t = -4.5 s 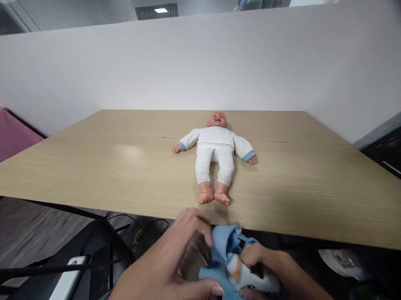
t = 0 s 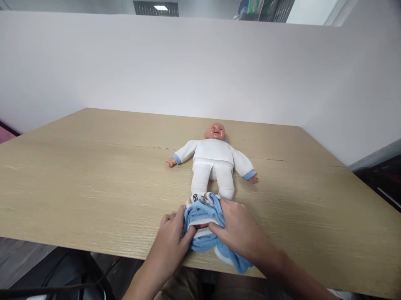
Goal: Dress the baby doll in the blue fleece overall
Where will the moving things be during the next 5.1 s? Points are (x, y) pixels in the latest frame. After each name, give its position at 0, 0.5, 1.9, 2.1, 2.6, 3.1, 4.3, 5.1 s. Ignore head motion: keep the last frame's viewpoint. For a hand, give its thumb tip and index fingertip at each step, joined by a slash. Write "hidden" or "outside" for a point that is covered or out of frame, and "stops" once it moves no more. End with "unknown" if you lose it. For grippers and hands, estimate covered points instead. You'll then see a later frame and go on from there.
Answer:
blue fleece overall: (208, 225) (211, 225) (217, 208) (218, 206) (224, 210) (224, 205) (223, 199) (225, 203)
left hand: (193, 221)/(194, 216) (195, 223)/(192, 209) (187, 184)/(187, 188) (190, 174)/(189, 179) (224, 191)/(217, 186) (219, 202)/(221, 196) (219, 207)/(230, 202) (225, 209)/(229, 204)
right hand: (212, 219)/(212, 213) (214, 224)/(205, 207) (233, 189)/(221, 181) (233, 190)/(220, 181) (237, 185)/(226, 178) (240, 185)/(228, 182) (242, 195)/(230, 192) (238, 206)/(238, 198)

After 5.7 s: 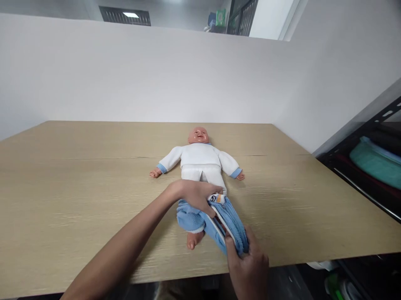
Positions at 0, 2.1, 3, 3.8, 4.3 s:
blue fleece overall: (214, 220) (205, 196) (198, 185) (199, 193) (200, 192)
left hand: (214, 219)/(219, 204) (187, 184)/(187, 185) (179, 165)/(184, 165) (182, 163)/(178, 166) (178, 171)/(178, 174)
right hand: (229, 233)/(233, 227) (218, 175)/(218, 179) (218, 162)/(213, 160) (213, 162)/(214, 166) (218, 170)/(219, 178)

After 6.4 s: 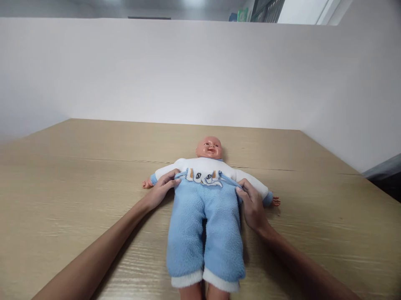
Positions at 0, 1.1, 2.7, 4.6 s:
baby doll in white clothes: (206, 190) (207, 186) (199, 183) (206, 183)
blue fleece overall: (206, 218) (207, 209) stops
left hand: (182, 180)/(180, 184) (187, 171)/(192, 171) (178, 169)/(180, 168) unknown
right hand: (237, 188)/(238, 195) (234, 178)/(229, 172) (166, 157)/(170, 154) (201, 162)/(203, 159)

